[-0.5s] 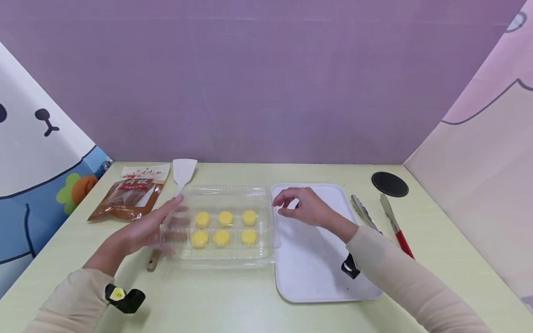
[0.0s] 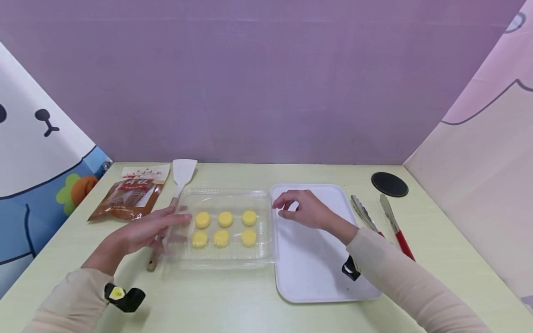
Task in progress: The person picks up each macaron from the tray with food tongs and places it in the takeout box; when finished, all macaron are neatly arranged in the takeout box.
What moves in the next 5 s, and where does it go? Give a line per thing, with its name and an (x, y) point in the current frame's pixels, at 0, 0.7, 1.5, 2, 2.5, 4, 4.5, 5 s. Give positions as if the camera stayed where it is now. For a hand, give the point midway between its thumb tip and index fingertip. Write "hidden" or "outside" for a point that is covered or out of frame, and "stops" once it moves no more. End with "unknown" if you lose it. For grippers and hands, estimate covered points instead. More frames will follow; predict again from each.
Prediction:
right hand: (275, 212) (273, 208) (274, 226) (271, 247) (271, 251) stops

